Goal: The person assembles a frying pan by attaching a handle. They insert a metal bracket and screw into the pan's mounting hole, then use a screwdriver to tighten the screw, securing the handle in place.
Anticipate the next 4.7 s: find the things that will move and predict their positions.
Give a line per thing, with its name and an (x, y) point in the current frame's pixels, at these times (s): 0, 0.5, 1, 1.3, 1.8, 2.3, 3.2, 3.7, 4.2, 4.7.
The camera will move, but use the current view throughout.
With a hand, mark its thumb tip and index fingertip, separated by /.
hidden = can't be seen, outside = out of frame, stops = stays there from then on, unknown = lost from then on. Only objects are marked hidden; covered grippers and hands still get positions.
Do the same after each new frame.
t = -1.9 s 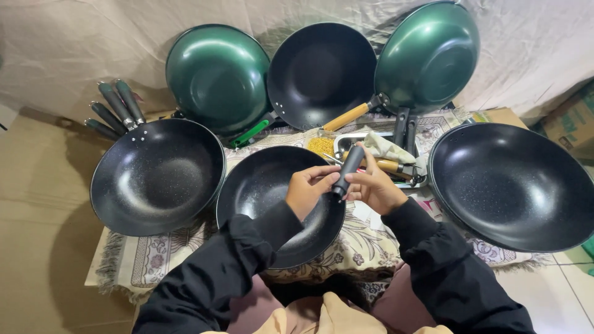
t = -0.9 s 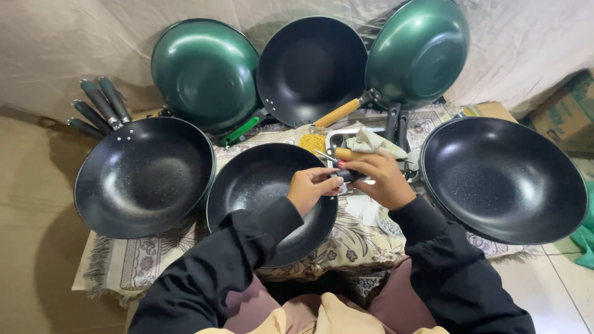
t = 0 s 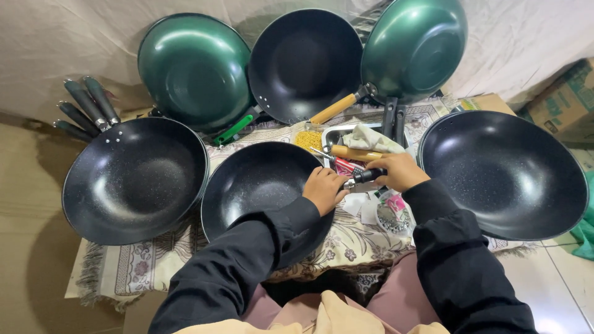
off-white rag: (371, 140) (371, 140) (371, 140) (371, 140) (371, 140) (371, 140) (391, 135) (393, 166) (393, 165) hidden
loose wooden handle: (357, 154) (357, 154) (357, 154) (357, 154) (357, 154) (357, 154) (369, 139) (371, 144) stops
left hand: (348, 191)/(347, 179) (347, 191)/(346, 179) (348, 191)/(346, 179) (348, 191)/(347, 174) (351, 190)/(347, 176) (353, 187)/(348, 177) (360, 156)/(360, 145) (358, 160)/(356, 154) (357, 143)/(358, 139) (359, 143)/(362, 139)
right hand: (375, 183)/(368, 169) (372, 187)/(367, 173) (366, 188)/(363, 174) (365, 189)/(361, 175) (359, 190)/(355, 176) (360, 164)/(359, 155) (398, 135)/(408, 131) (400, 163)/(401, 165) (389, 145)/(388, 146) (381, 149)/(376, 147)

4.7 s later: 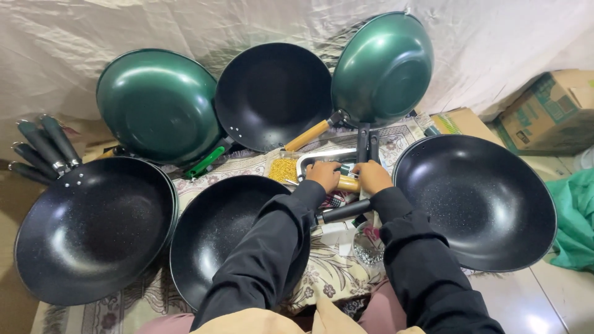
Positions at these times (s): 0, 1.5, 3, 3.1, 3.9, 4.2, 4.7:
green handle end cap: (345, 170) (302, 205) (309, 225) (309, 225) (316, 215) (330, 213) (391, 172)
long metal screw with hanging ring: hidden (297, 187) (316, 214) (316, 214) (304, 221) (321, 224) (365, 190)
loose wooden handle: (344, 184) (334, 202) stops
left hand: (337, 171)/(341, 166) (306, 229)/(309, 228) (303, 235)/(306, 233) (301, 235)/(304, 231) (304, 225)/(303, 224) (316, 230)/(318, 226) (304, 223)/(304, 201)
right hand: (360, 176)/(355, 174) (301, 223)/(302, 218) (317, 213)/(316, 207) (319, 218)/(317, 210) (328, 205)/(319, 201) (342, 194)/(330, 196) (409, 160)/(397, 160)

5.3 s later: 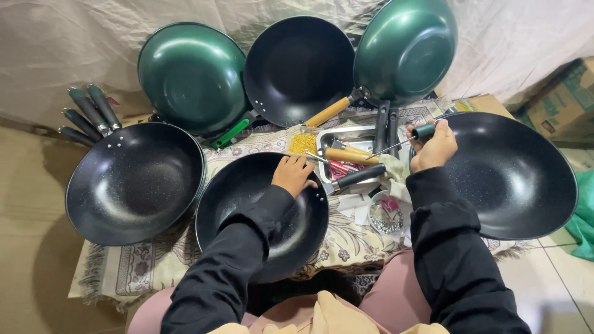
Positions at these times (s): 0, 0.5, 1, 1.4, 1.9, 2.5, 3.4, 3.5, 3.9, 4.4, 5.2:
black wok: (263, 218) (275, 250) (265, 266) (264, 265) (265, 270) stops
black handle grip: (361, 175) (328, 155) (331, 176) (332, 173) (331, 176) (331, 176) (329, 177) (329, 177) (328, 180) (336, 172) (336, 169)
green handle end cap: (423, 132) (415, 132) (410, 132) (404, 132) (403, 131) (375, 141) (351, 156) stops
long metal screw with hanging ring: (394, 147) (387, 149) (383, 147) (377, 148) (377, 144) (361, 153) (358, 145) stops
left hand: (315, 185)/(311, 168) (303, 182)/(291, 177) (308, 186)/(296, 193) (331, 191)/(317, 189) (332, 196)/(317, 193) (330, 196)/(317, 195) (329, 196)/(316, 197) (329, 197)/(315, 197) (328, 197)/(315, 194) (354, 169)/(339, 162) (347, 164)/(339, 163)
right hand: (446, 122)/(433, 123) (435, 122)/(424, 123) (429, 122)/(418, 123) (423, 122)/(411, 123) (422, 123)/(411, 123) (386, 128)/(379, 131) (352, 139)/(365, 134) (353, 139)/(365, 133) (348, 146)/(357, 136) (357, 142)/(358, 133) (361, 141)/(359, 134)

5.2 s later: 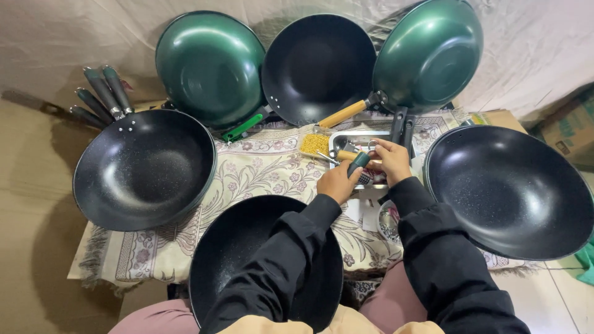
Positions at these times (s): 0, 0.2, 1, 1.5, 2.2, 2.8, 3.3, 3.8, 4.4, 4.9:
right hand: (375, 146)/(373, 139) (374, 146)/(373, 139) (383, 138)/(380, 142) (379, 138)/(376, 143) (380, 142)/(378, 133) (392, 132)/(387, 129) (388, 135)/(382, 133) (392, 131)/(385, 128) (387, 136)/(383, 135) (376, 146)/(374, 138)

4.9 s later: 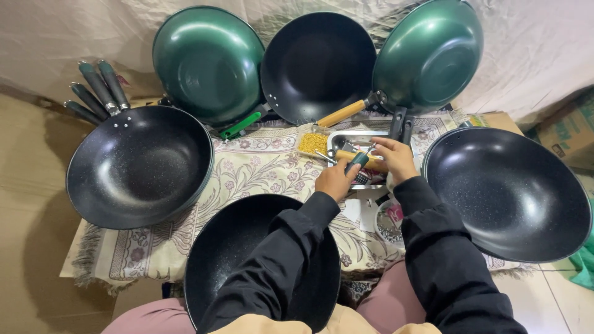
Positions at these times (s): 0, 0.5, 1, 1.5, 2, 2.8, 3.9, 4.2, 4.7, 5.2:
left hand: (360, 165)/(349, 167) (354, 184)/(343, 177) (348, 188)/(337, 184) stops
right hand: (374, 147)/(373, 138) (375, 147)/(374, 142) (372, 150)/(373, 141) (376, 143)/(374, 146) (372, 143)/(371, 143) (386, 135)/(382, 132) stops

